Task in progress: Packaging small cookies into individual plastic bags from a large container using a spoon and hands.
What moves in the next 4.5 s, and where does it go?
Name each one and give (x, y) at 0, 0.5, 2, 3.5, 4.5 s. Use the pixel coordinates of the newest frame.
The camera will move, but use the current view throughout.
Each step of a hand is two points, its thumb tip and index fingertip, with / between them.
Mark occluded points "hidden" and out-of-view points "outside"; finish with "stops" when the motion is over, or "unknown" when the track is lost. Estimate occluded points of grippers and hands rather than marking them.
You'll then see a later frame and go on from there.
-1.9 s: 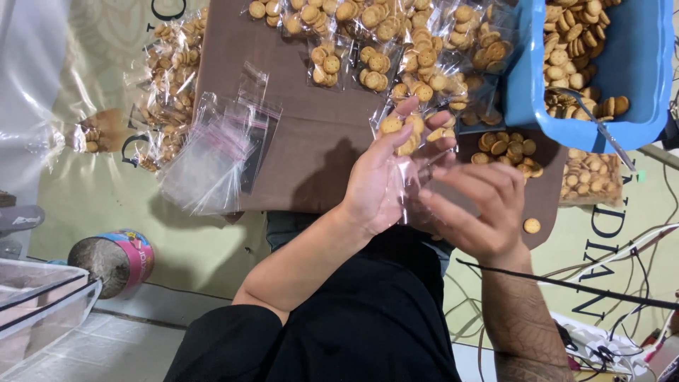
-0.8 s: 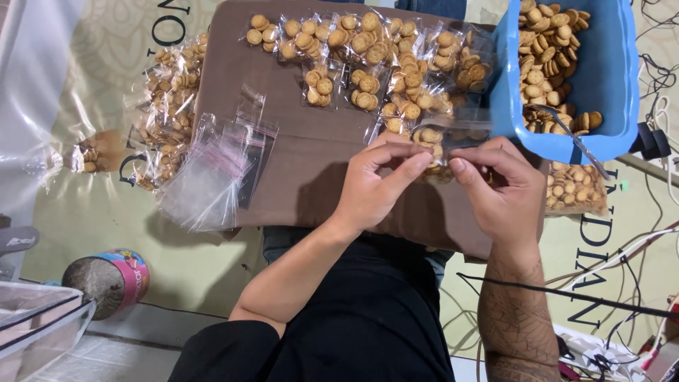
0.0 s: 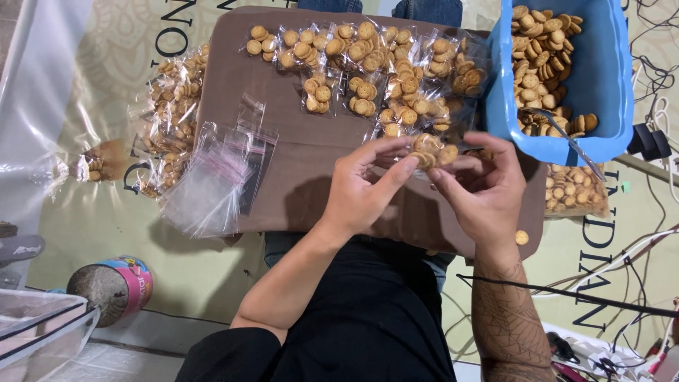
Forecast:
small clear plastic cookie bag: (431, 155) (425, 152) (358, 117) stops
small clear plastic cookie bag: hidden hidden (232, 165) (369, 207) (427, 187)
left hand: (417, 158)/(409, 142) (396, 154)/(400, 135) (242, 172)/(235, 160) (367, 201)/(348, 182) (414, 182)/(408, 180)
right hand: (432, 171)/(467, 134) (434, 162)/(435, 160) (394, 207)/(392, 204) (383, 248)/(386, 158) (432, 189)/(437, 196)

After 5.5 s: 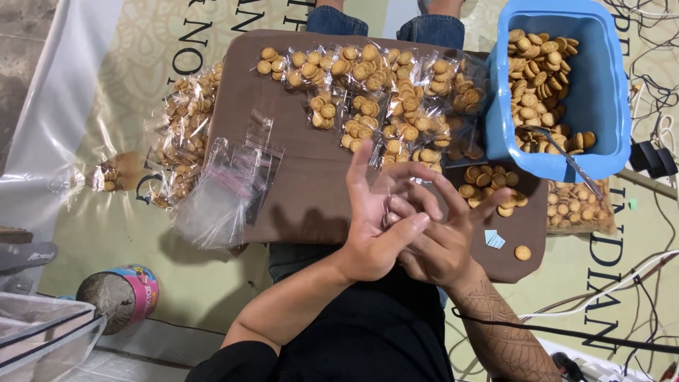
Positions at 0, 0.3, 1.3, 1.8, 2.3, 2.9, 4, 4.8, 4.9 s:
metal spoon: (563, 155) (563, 155) (563, 155) (596, 130) (606, 105) (592, 124) (572, 139) (598, 123) (607, 123)
small clear plastic cookie bag: (395, 204) (383, 190) (335, 181) (337, 179) (338, 175) (341, 174) (364, 173) (374, 186) (369, 186)
left hand: (423, 218)/(361, 141) (392, 168)/(366, 144) (320, 134)/(323, 125) (324, 136)/(327, 126) (323, 136)/(328, 129) (324, 135)/(328, 132) (346, 134)/(363, 144) (349, 154)/(363, 150) (343, 154)/(358, 153)
right hand: (393, 249)/(378, 219) (396, 235)/(393, 219) (535, 188)/(570, 159) (568, 110)/(589, 117) (608, 102)/(616, 107) (623, 112)/(615, 121) (658, 138)/(631, 140) (648, 150)/(640, 142) (635, 135)/(628, 134)

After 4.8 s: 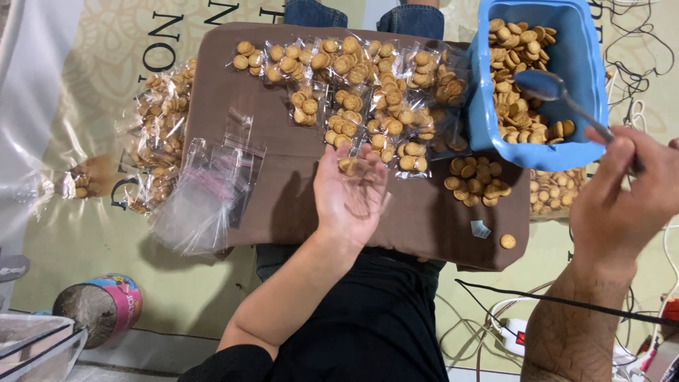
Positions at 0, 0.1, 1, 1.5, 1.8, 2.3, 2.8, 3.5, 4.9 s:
metal spoon: (578, 109) (586, 109) (573, 119) (554, 140) (476, 175) (574, 117) (561, 124) (572, 118) (542, 114)
small clear plastic cookie bag: (359, 180) (354, 180) (352, 180) (363, 174) (371, 177) (361, 180) (361, 181) (360, 180) (395, 193)
left hand: (332, 149)/(346, 144) (326, 149)/(341, 148) (323, 152)/(340, 147) (338, 151)/(348, 145) (338, 152)/(354, 148) (332, 155)/(350, 147) (337, 155)/(352, 150) (334, 156)/(347, 152) (374, 154)/(398, 148)
right hand: (625, 134)/(617, 127) (612, 120)/(605, 120) (629, 114)/(612, 124) (631, 141)/(611, 147) (536, 168)/(523, 186) (614, 132)/(603, 130) (595, 119)/(574, 128) (635, 119)/(617, 128) (421, 225)/(429, 205)

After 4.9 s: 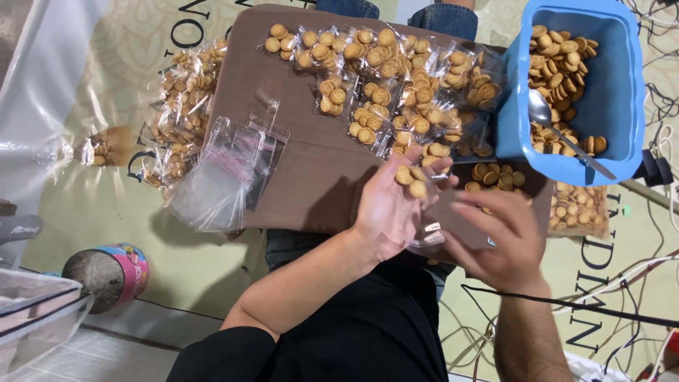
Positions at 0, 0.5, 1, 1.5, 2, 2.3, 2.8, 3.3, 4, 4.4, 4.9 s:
small clear plastic cookie bag: (417, 191) (445, 199) (444, 194) (445, 181) (448, 187) (437, 165) (452, 105) (446, 108) stops
small clear plastic cookie bag: hidden hidden hidden hidden hidden hidden hidden hidden (243, 167) (429, 198) (451, 181)
left hand: (401, 149)/(426, 146) (446, 200)/(449, 181) (439, 192)/(434, 171) (434, 186)/(435, 181) (430, 192)/(418, 165) (432, 180)/(428, 158) (457, 98)/(462, 71) (317, 150)/(300, 126) (243, 171)/(248, 153) (425, 193)/(448, 185) (447, 193)/(444, 180)
right hand: (443, 225)/(454, 207) (481, 182)/(481, 180) (460, 188)/(461, 189) (468, 188)/(469, 186) (450, 193)/(464, 175) (438, 185)/(438, 179) (438, 199)/(440, 191) (425, 203)/(424, 197) (426, 199)/(425, 194) (416, 212)/(410, 209) (452, 199)/(475, 167)

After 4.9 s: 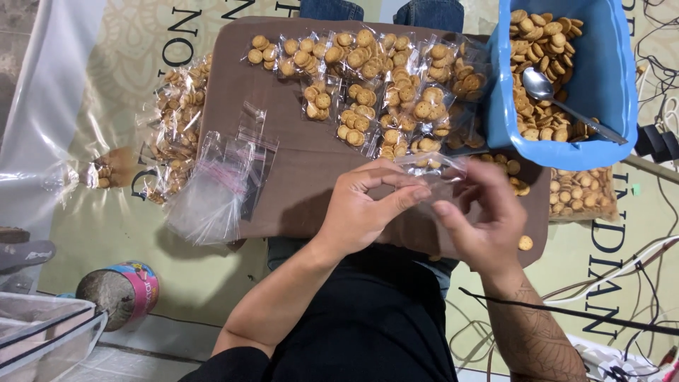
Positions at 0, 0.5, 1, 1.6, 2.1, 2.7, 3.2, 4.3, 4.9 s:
metal spoon: (568, 108) (568, 108) (568, 108) (568, 108) (568, 108) (568, 108) (568, 108) (646, 73) (604, 89)
small clear plastic cookie bag: (433, 180) (430, 183) (418, 186) (385, 165) (382, 160) (374, 153) (360, 149) stops
left hand: (428, 194)/(424, 181) (411, 187)/(415, 184) (418, 205)/(415, 169) (394, 146)/(388, 116) (401, 153)/(352, 112) (377, 129)/(353, 111) (353, 113)/(349, 103) (346, 114)/(341, 108) (348, 113)/(343, 109)
right hand: (436, 199)/(458, 164) (430, 186)/(439, 175) (448, 176)/(444, 175) (400, 203)/(383, 186) (412, 192)/(393, 182) (412, 181)/(399, 185) (597, 133)/(630, 130) outside (630, 89)/(624, 99)

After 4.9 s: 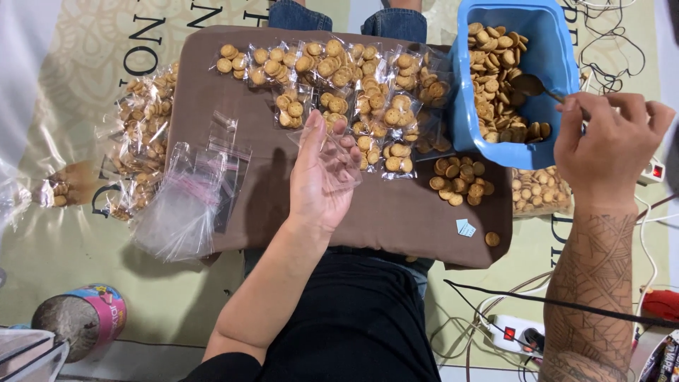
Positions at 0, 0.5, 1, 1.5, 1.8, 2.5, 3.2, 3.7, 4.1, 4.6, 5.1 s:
metal spoon: (552, 94) (542, 116) (540, 109) (552, 116) (511, 138) (457, 186) (534, 125) (535, 118) (530, 116) (545, 124) (465, 182)
small clear plastic cookie bag: (329, 157) (330, 161) (330, 159) (343, 165) (354, 168) (365, 179) (351, 177) (352, 177) (351, 176) (354, 174) (374, 182)
left hand: (320, 120)/(315, 116) (321, 123)/(319, 118) (310, 123)/(333, 133) (316, 129)/(344, 136) (325, 134)/(351, 139) (337, 143)/(354, 150) (322, 144)/(336, 149) (325, 143)/(339, 147) (324, 142)/(337, 149) (326, 145)/(340, 148) (340, 153)/(358, 154)
right hand: (573, 94)/(569, 103) (568, 109)/(553, 118) (591, 107)/(578, 112) (614, 113)/(601, 116) (577, 133)/(570, 140) (521, 191)/(514, 208) (575, 120)/(562, 132) (576, 109)/(558, 121) (572, 109)/(554, 122) (608, 118)/(593, 119) (524, 175)/(515, 199)

